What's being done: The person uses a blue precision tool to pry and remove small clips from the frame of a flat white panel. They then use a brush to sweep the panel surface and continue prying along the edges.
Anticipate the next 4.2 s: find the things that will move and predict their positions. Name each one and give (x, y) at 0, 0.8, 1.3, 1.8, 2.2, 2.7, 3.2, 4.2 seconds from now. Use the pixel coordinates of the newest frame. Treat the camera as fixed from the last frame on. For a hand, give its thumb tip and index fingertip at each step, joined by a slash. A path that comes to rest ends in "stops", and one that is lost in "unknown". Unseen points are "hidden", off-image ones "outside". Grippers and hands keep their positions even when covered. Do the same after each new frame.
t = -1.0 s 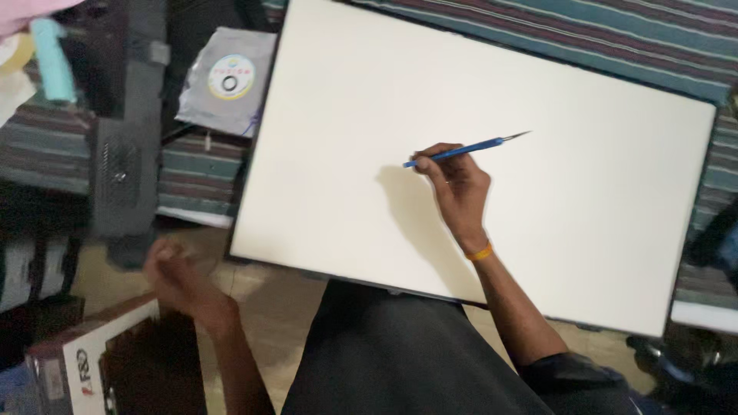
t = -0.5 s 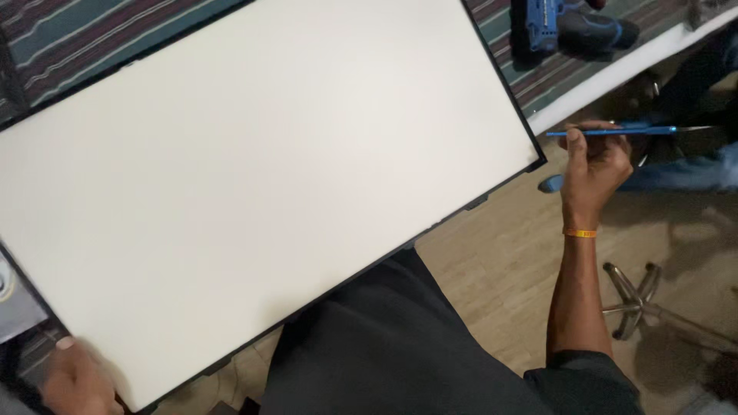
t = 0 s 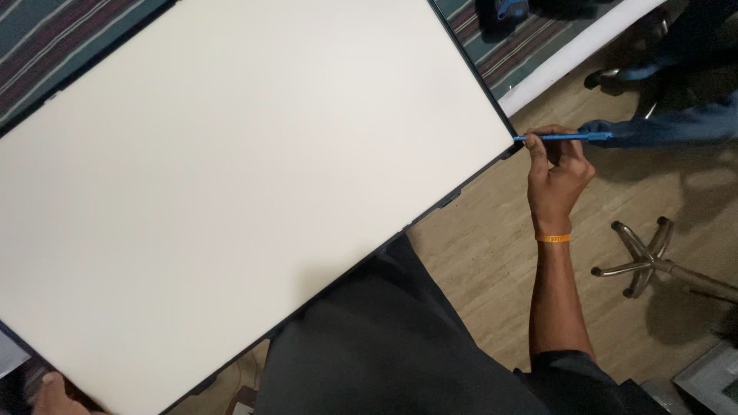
blue precision tool: (577, 137) outside outside outside outside outside outside hidden
left hand: (30, 357)/(41, 356) (53, 379)/(61, 376) (50, 376)/(66, 372) (45, 368)/(51, 360) (43, 358)/(53, 350) outside/(57, 410) outside (271, 317)/(275, 312)
right hand: (530, 133)/(537, 130) outside unknown

